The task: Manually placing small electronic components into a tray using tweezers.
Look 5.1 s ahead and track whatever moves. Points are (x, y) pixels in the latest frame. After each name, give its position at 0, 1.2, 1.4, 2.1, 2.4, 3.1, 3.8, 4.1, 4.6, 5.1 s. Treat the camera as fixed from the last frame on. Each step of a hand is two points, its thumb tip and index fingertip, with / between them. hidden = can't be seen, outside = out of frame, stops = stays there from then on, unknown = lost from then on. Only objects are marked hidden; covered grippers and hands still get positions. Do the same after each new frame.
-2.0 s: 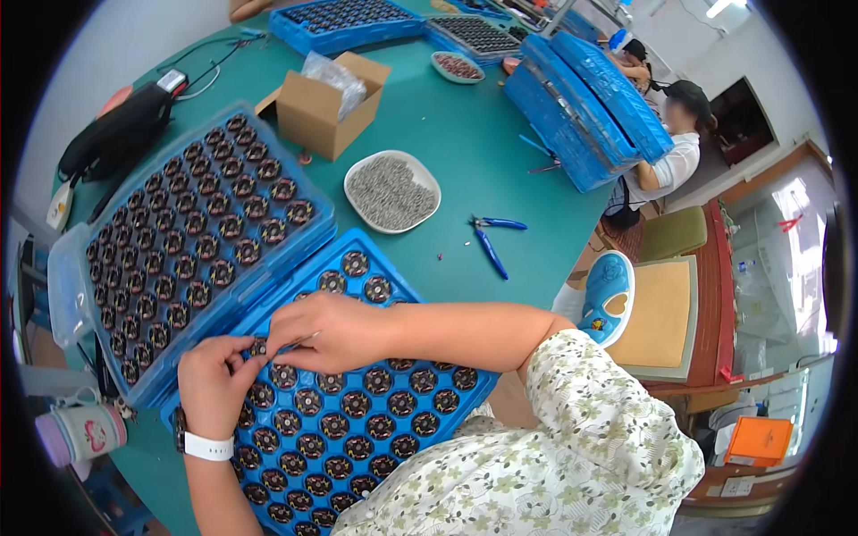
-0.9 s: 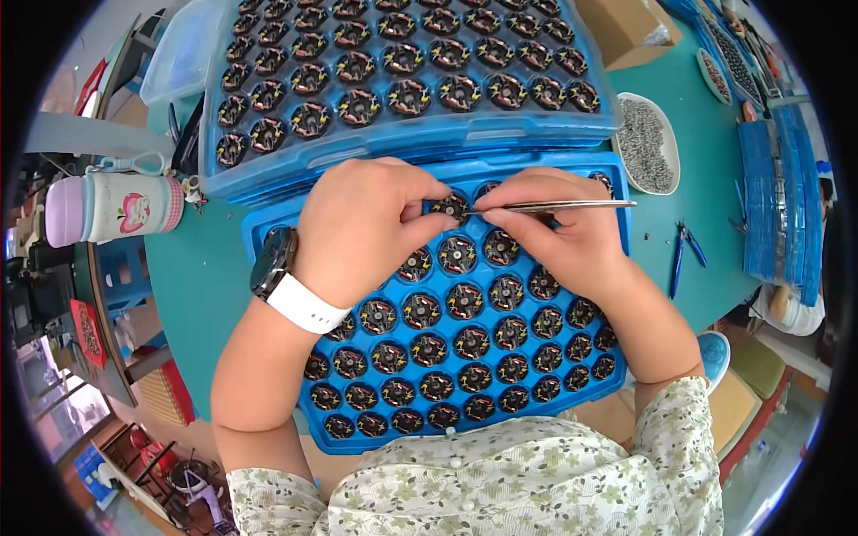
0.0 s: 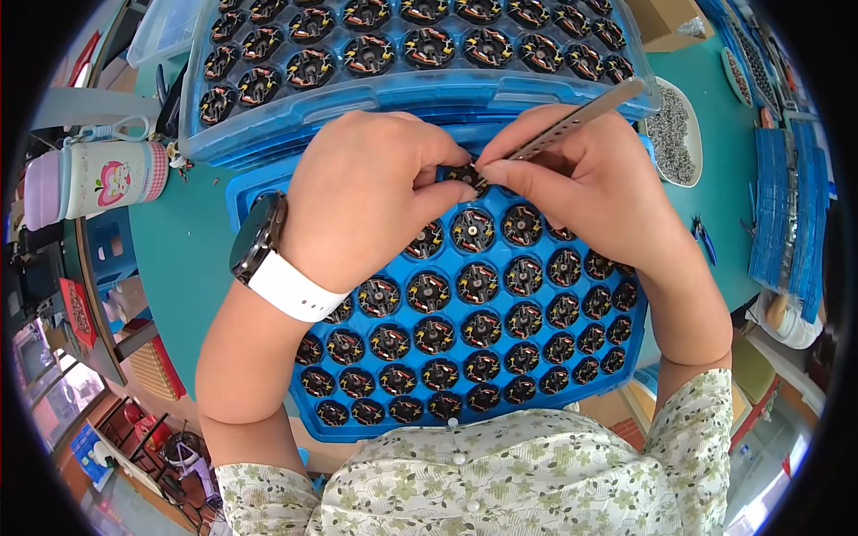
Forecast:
metal tweezers: (560, 127) (584, 184) (586, 186) (605, 214) (601, 228) (598, 230) (595, 239) (597, 242) (592, 261) (581, 229)
left hand: (457, 190)/(455, 162) (453, 192)/(456, 158) (455, 191)/(457, 158) (460, 194)/(460, 160) (463, 255)/(465, 218) (461, 246)/(462, 215) stops
right hand: (496, 175)/(494, 168) (531, 198)/(516, 178) (533, 199)/(519, 175) (538, 234)/(528, 208) (536, 241)/(534, 219) (536, 243)/(530, 225) (534, 248)/(527, 232) (536, 253)/(530, 232) (529, 261)/(524, 241) (523, 248)/(515, 233)

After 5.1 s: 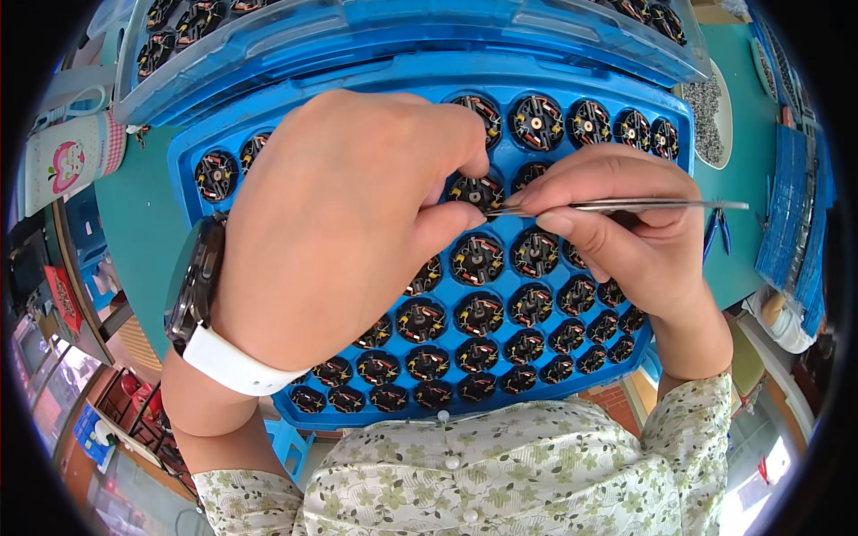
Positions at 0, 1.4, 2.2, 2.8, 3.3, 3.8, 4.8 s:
metal tweezers: (617, 205) (619, 232) (623, 220) (624, 259) (611, 234) stops
left hand: (456, 210)/(459, 171) (451, 222)/(462, 173) (441, 226)/(462, 173) (438, 248)/(457, 207) (437, 216)/(446, 181) (445, 219)/(462, 171) (436, 216)/(457, 166)
right hand: (541, 220)/(531, 200) (554, 243)/(544, 209) (554, 241)/(544, 206) (547, 263)/(539, 236) (548, 236)/(531, 216) (543, 235)/(527, 219) (541, 237)/(522, 220)

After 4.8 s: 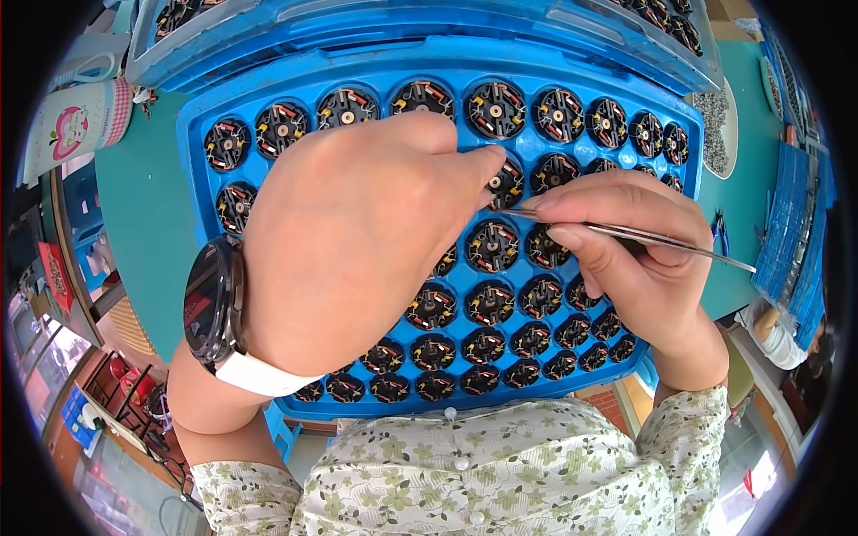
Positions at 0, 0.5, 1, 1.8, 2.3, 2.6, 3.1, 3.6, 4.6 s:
metal tweezers: (625, 233) (657, 250) (636, 275) (632, 284) (619, 247) (610, 272) (625, 301) (617, 287) (623, 278)
left hand: (457, 202)/(483, 154) (463, 201)/(481, 155) (469, 265)/(479, 220) (462, 266)/(482, 227) (458, 264)/(471, 230) (456, 264)/(469, 231) (458, 261)/(472, 227) (466, 273)/(474, 225) (477, 267)/(482, 220)
right hand: (561, 230)/(544, 211) (591, 254)/(583, 224) (567, 274)/(562, 252) (570, 277)/(563, 262) (553, 269)/(542, 259) (550, 282)/(541, 266) (557, 298)/(554, 274) (558, 293)/(555, 271) (558, 277)/(551, 260)

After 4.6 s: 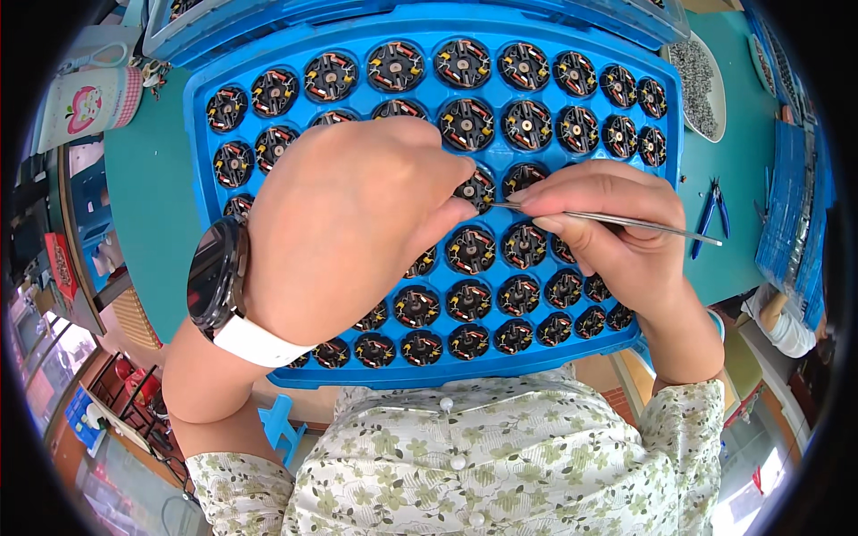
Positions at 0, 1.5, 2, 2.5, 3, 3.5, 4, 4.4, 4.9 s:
metal tweezers: (606, 218) (610, 265) (601, 279) (594, 245) (598, 317) (597, 283) (598, 271) (603, 309) (600, 311)
left hand: (455, 214)/(456, 166) (457, 276)/(463, 233) (456, 277)/(461, 233) (451, 276)/(454, 237) (448, 277)/(456, 233) (456, 280)/(459, 233) (460, 279)/(464, 232) (454, 305)/(463, 265) (460, 321)/(462, 287)
right hand: (539, 223)/(528, 202) (542, 273)/(538, 247) (530, 281)/(524, 258) (532, 279)/(519, 260) (536, 304)/(525, 278) (542, 290)/(526, 269) (539, 286)/(528, 266) (539, 320)/(531, 299) (538, 312)/(534, 294)

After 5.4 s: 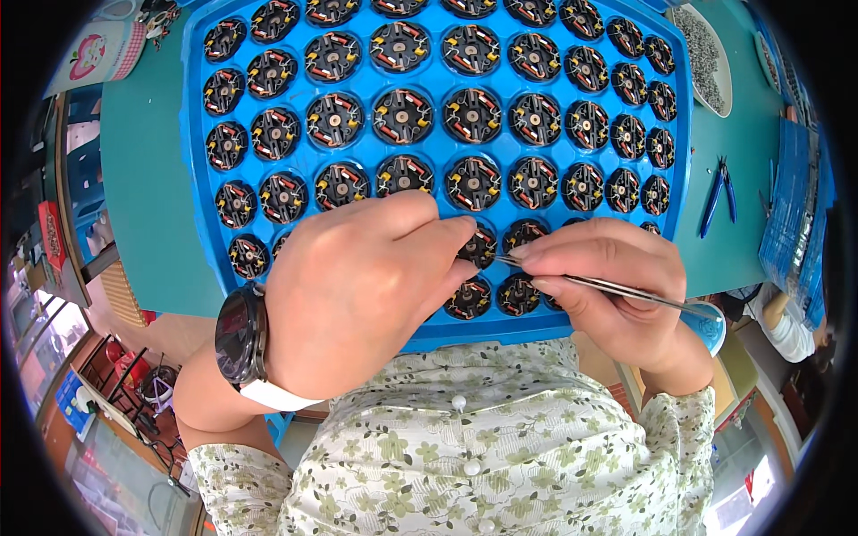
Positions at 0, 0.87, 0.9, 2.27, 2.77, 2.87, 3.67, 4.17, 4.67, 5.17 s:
metal tweezers: (606, 285) (595, 243) (594, 243) (554, 367) (596, 292) (596, 287) (599, 285) (596, 275) (593, 288) (593, 344)
round black motor end cap: (468, 297) (468, 297) (468, 297) (468, 297) (468, 297) (468, 297) (468, 297) (468, 297) (471, 248) (468, 299)
left hand: (448, 282)/(452, 237) (451, 278)/(457, 232) (449, 279)/(456, 232) (449, 274)/(453, 231) (452, 277)/(458, 230) (455, 273)/(463, 230) (460, 279)/(465, 229) (456, 273)/(463, 225) (451, 292)/(455, 238) (445, 334)/(453, 299)
right hand: (537, 283)/(530, 264) (526, 272)/(513, 260) (526, 271)/(514, 260) (519, 317)/(504, 309) (534, 290)/(526, 272) (536, 287)/(528, 270) (533, 290)/(526, 271) (532, 283)/(524, 268) (526, 290)/(517, 273) (531, 342)/(526, 324)

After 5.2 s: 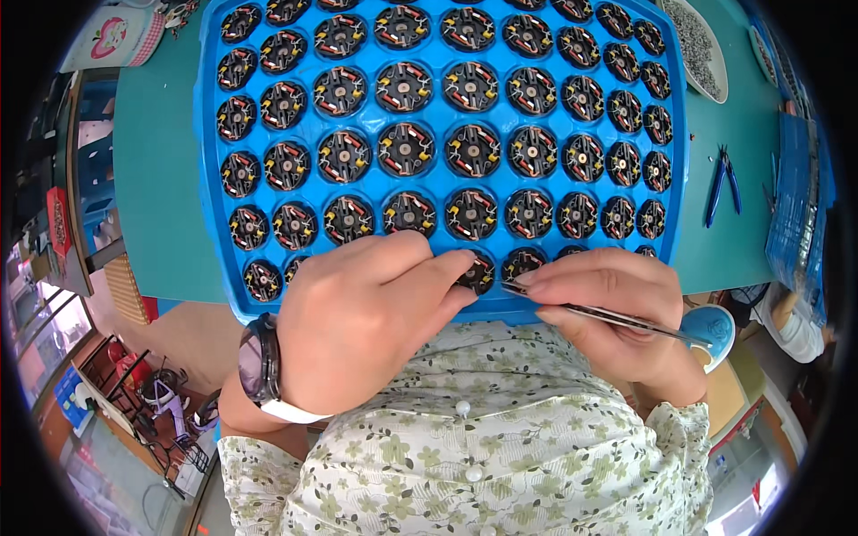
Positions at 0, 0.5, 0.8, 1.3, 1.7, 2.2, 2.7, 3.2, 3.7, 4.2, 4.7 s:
metal tweezers: (606, 315) (601, 317) (595, 310) (591, 282) (537, 396) (557, 389) (582, 359) (589, 321) (646, 305) (640, 309) (634, 315)
left hand: (449, 310)/(457, 268) (457, 303)/(467, 256) (458, 302)/(470, 253) (452, 306)/(460, 258) (440, 309)/(453, 262) (444, 305)/(456, 261) (451, 306)/(463, 259) (452, 308)/(464, 260) (490, 315)/(510, 263) (508, 302)/(520, 259) (507, 299)/(519, 260)
right hand: (540, 317)/(535, 294) (534, 311)/(529, 286) (531, 311)/(524, 287) (529, 310)/(513, 292) (514, 351)/(503, 335) (515, 347)/(503, 335) (527, 341)/(521, 320) (540, 324)/(522, 310) (589, 313)/(590, 284) (579, 305)/(580, 284) (574, 309)/(577, 286)

